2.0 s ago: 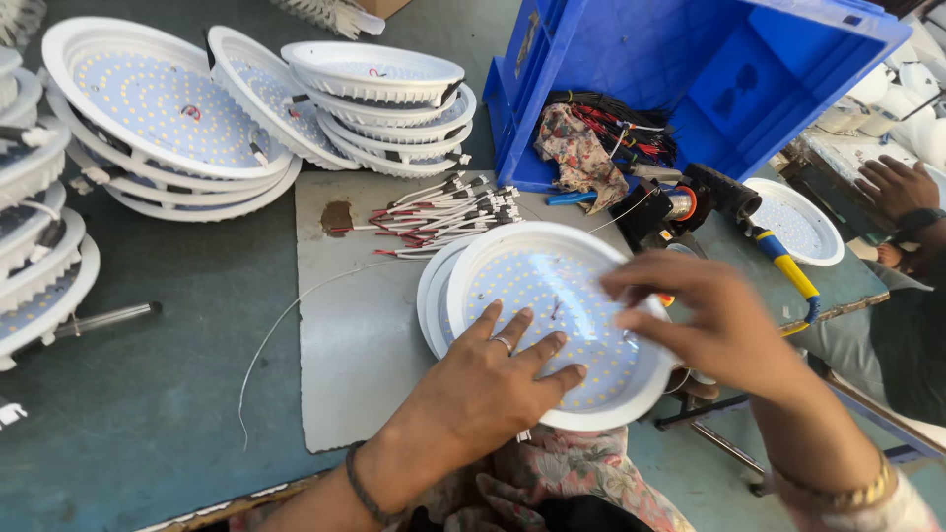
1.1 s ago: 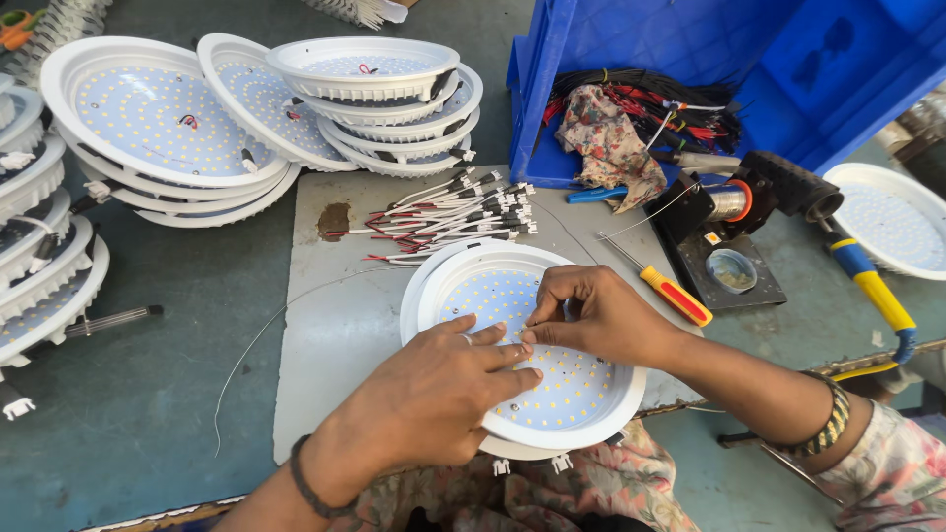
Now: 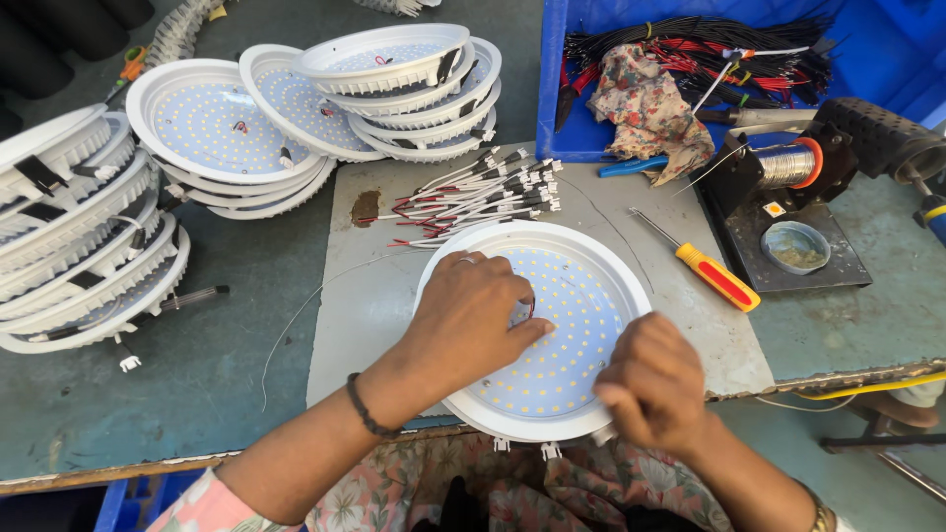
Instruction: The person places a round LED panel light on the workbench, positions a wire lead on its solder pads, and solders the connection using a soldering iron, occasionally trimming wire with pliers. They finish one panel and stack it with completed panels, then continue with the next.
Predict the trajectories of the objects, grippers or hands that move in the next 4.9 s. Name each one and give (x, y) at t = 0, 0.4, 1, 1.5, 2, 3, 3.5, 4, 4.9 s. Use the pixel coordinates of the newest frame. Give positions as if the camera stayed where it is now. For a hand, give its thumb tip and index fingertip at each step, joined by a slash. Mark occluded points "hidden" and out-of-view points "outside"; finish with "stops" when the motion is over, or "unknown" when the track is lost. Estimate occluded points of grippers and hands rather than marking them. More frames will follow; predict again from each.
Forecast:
round white LED panel light: (535, 331) (537, 325) (541, 319) (540, 318) (507, 319) (504, 327) stops
floral cloth rag: (650, 108) (650, 108) (650, 108) (650, 108) (650, 108) (650, 108) (652, 104) (674, 85) (734, 33)
green-handled wire stripper pliers: hidden hidden hidden hidden hidden hidden hidden (531, 77) (586, 54)
left hand: (540, 325)/(522, 312) (518, 259)/(512, 271) (516, 295)/(518, 271) (546, 316)/(535, 313) (536, 306)/(521, 308) (494, 321)/(487, 322) (477, 315)/(474, 316) (479, 302)/(471, 302) (479, 311)/(473, 313)
right hand: (588, 387)/(607, 381) (542, 406)/(568, 401) (535, 397)/(563, 386) (540, 396)/(568, 385) (542, 399)/(556, 401) (698, 242)/(701, 251) (607, 111)/(604, 68) unknown

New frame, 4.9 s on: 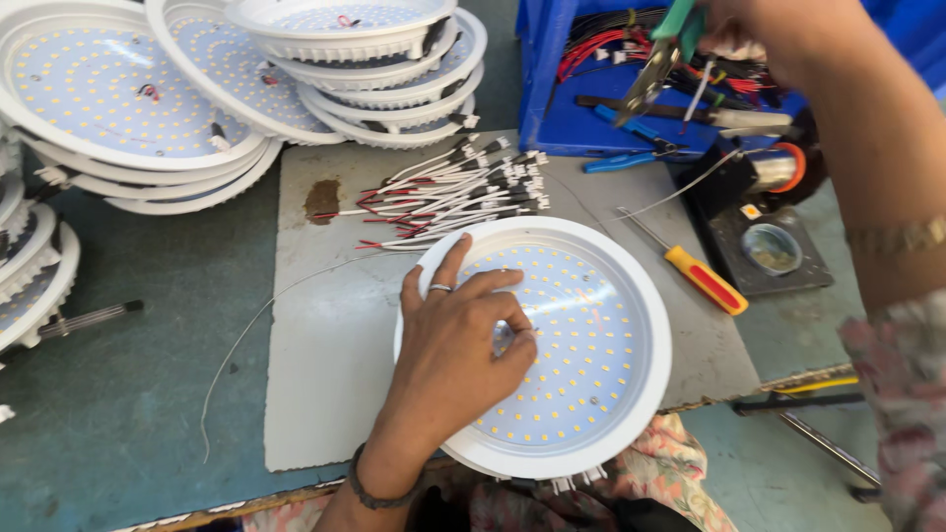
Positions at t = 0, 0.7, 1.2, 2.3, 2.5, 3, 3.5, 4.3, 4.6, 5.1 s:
round white LED panel light: (534, 346) (534, 346) (534, 346) (539, 357) (545, 357) (540, 364) stops
green-handled wire stripper pliers: (665, 47) (719, 365) (846, 338) (655, 372) (657, 370) (648, 383) (645, 383) (645, 389) stops
left hand: (525, 340)/(516, 342) (540, 361)/(534, 355) (530, 348)/(524, 343) (528, 353)/(526, 331) (527, 356)/(520, 338) (525, 358)/(523, 350) (525, 354)/(522, 347) (524, 350)/(520, 345) (524, 350)/(520, 345) (525, 356)/(522, 353)
right hand: (713, 52)/(704, 44) (709, 392)/(729, 334) (825, 327)/(804, 299) (676, 433)/(604, 355) (689, 427)/(623, 383) (657, 423)/(620, 398) (659, 424)/(626, 402) (657, 423)/(633, 404) (650, 418)/(626, 391) (651, 428)/(624, 400)

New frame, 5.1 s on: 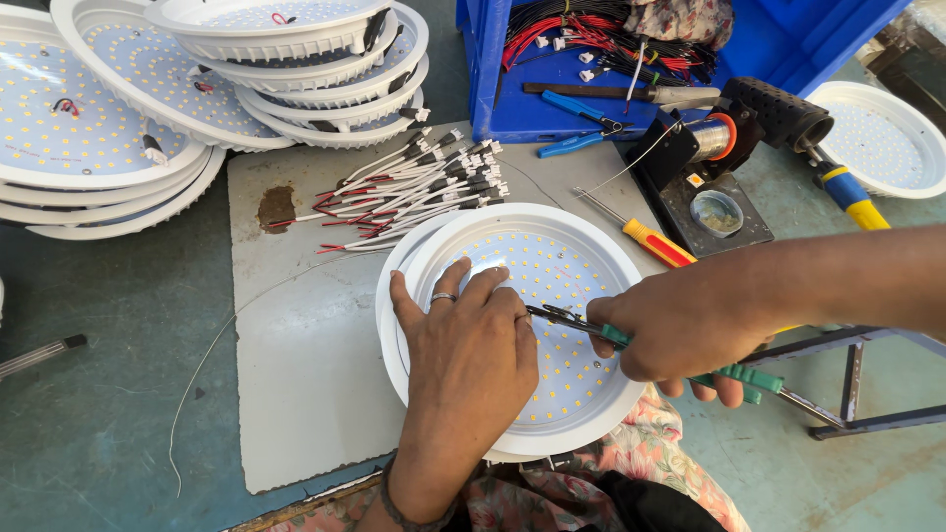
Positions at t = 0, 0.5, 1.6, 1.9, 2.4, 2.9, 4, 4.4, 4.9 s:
round white LED panel light: (526, 328) (526, 328) (558, 322) (578, 334) stops
green-handled wire stripper pliers: (633, 341) (657, 209) (540, 161) stops
left hand: (517, 323)/(513, 322) (523, 330)/(524, 322) (544, 333)/(552, 325) (567, 344)/(566, 345) (563, 338)/(560, 341) (562, 337)/(556, 342) (567, 325)/(563, 318) (563, 326)/(558, 316) (571, 343)/(567, 342)
right hand: (640, 372)/(611, 354) (630, 242)/(608, 207) (649, 308)/(613, 256) (663, 335)/(643, 284) (660, 320)/(648, 266) (659, 320)/(650, 270) (606, 337)/(598, 314) (619, 322)/(582, 304) (616, 294)/(610, 281)

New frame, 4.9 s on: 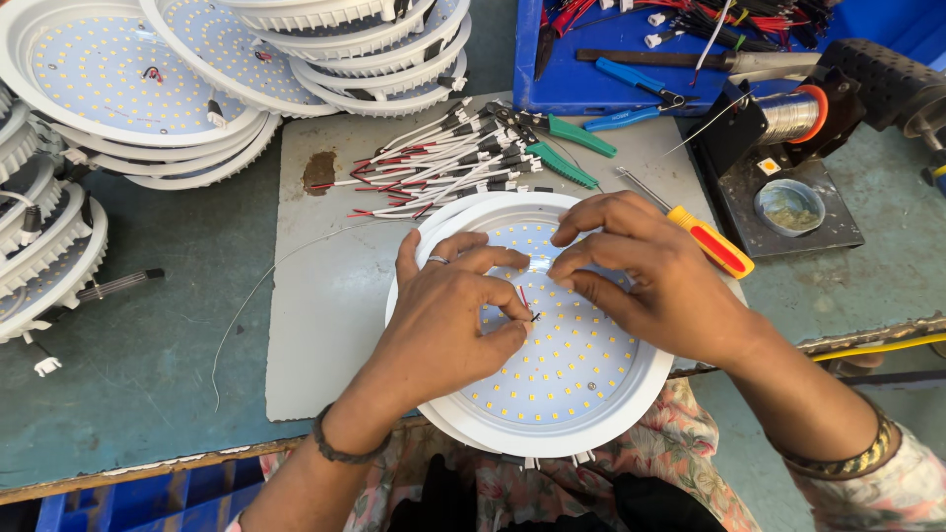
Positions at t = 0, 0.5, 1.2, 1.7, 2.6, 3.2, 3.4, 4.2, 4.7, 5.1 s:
yellow and blue soldering iron: (937, 176) (937, 176) (937, 176) (937, 176) (937, 176) (934, 218) (846, 284) (290, 353) (87, 376) (23, 380)
left hand: (522, 335)/(520, 333) (526, 331)/(527, 329) (518, 326)/(515, 325) (518, 316)/(513, 324) (512, 321)/(505, 322) (512, 316)/(507, 321) (510, 312)/(506, 317) (495, 304)/(498, 306) (494, 306)/(498, 309) (493, 307)/(496, 314)
right hand: (568, 290)/(560, 275) (570, 282)/(563, 268) (570, 284)/(563, 268) (569, 283)/(562, 267) (920, 215)/(904, 212) outside outside (748, 308)/(774, 307) (730, 295)/(754, 291) (724, 284)/(750, 283)

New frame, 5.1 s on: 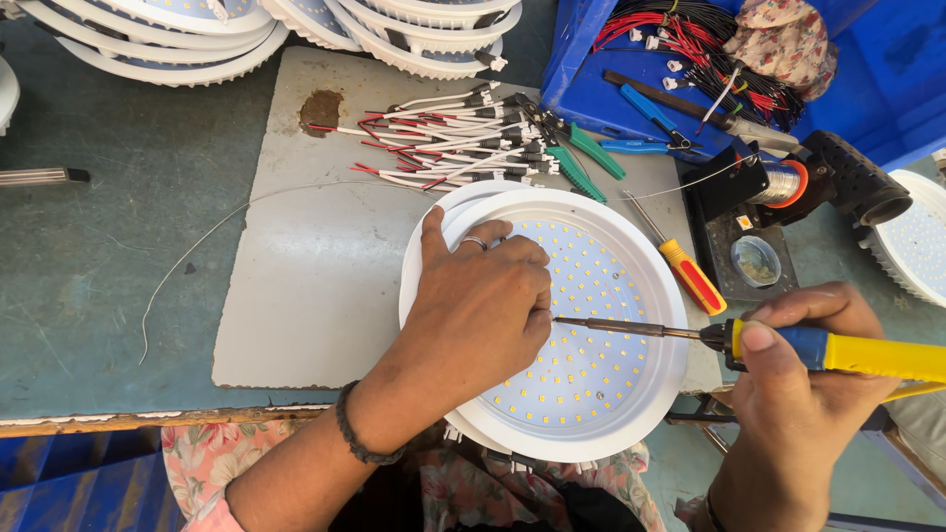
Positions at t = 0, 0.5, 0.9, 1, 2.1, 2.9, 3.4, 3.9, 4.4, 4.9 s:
round white LED panel light: (551, 324) (551, 324) (551, 324) (551, 324) (551, 324) (551, 324) (547, 332) (552, 300) (556, 301) (548, 311)
round white LED panel light: (532, 319) (532, 319) (532, 319) (532, 319) (532, 319) (532, 319) (538, 315) (566, 307) (589, 307) (616, 308)
yellow and blue soldering iron: (766, 343) (808, 351) (790, 351) (791, 351) (788, 358) (864, 325) (867, 335) outside (804, 329) (753, 359)
left hand: (528, 308)/(526, 315) (530, 312)/(524, 320) (529, 313)/(526, 323) (528, 314)/(525, 323) (531, 320)/(526, 327) (531, 324)/(537, 326) (470, 459)/(406, 350) (439, 271)/(450, 193) (549, 284)/(561, 276) (555, 321)/(554, 317)
right hand: (759, 329)/(778, 331) (787, 334)/(803, 343) (752, 330)/(774, 330) (751, 330)/(773, 330) (747, 340)/(768, 340) (757, 355)/(783, 296) (698, 388)/(727, 348) (735, 387)/(758, 341) (644, 354)/(671, 322) (618, 400)/(655, 370)

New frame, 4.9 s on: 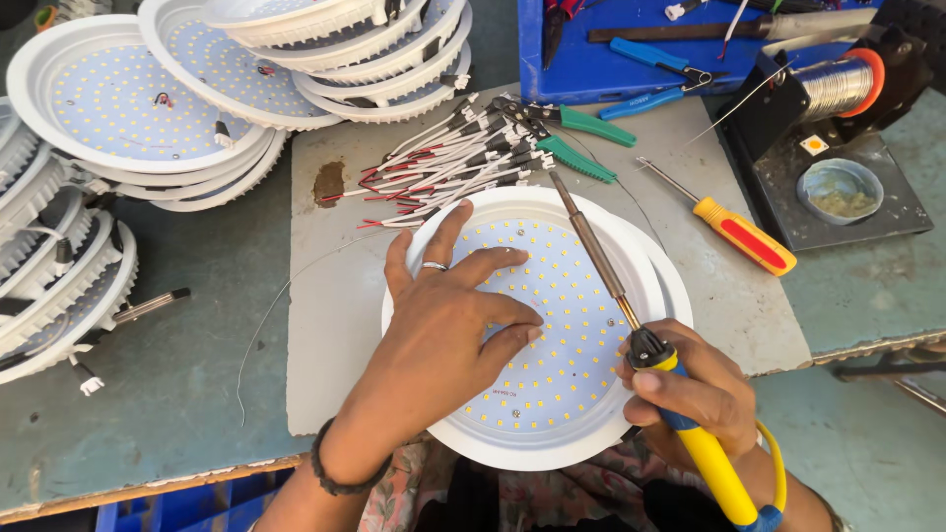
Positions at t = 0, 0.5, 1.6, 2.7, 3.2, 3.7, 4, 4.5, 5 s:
round white LED panel light: (526, 327) (552, 318) stops
yellow and blue soldering iron: (662, 380) (687, 356) (908, 356) (786, 338) (784, 326) (782, 330) (800, 323) (780, 340) (802, 331)
left hand: (532, 336)/(534, 331) (533, 319)/(529, 320) (542, 313)/(537, 310) (534, 307)/(531, 303) (535, 311)/(534, 307) (536, 310)/(535, 308) (538, 310)/(537, 306) (537, 307)/(536, 302) (538, 311)/(537, 310)
right hand: (618, 409)/(646, 373) (644, 396)/(668, 351) (929, 408)/(916, 349) (772, 333)/(773, 319) (773, 318)/(769, 303) (766, 319)/(764, 304) (785, 312)/(782, 295) (758, 337)/(759, 317) (792, 329)/(785, 306)

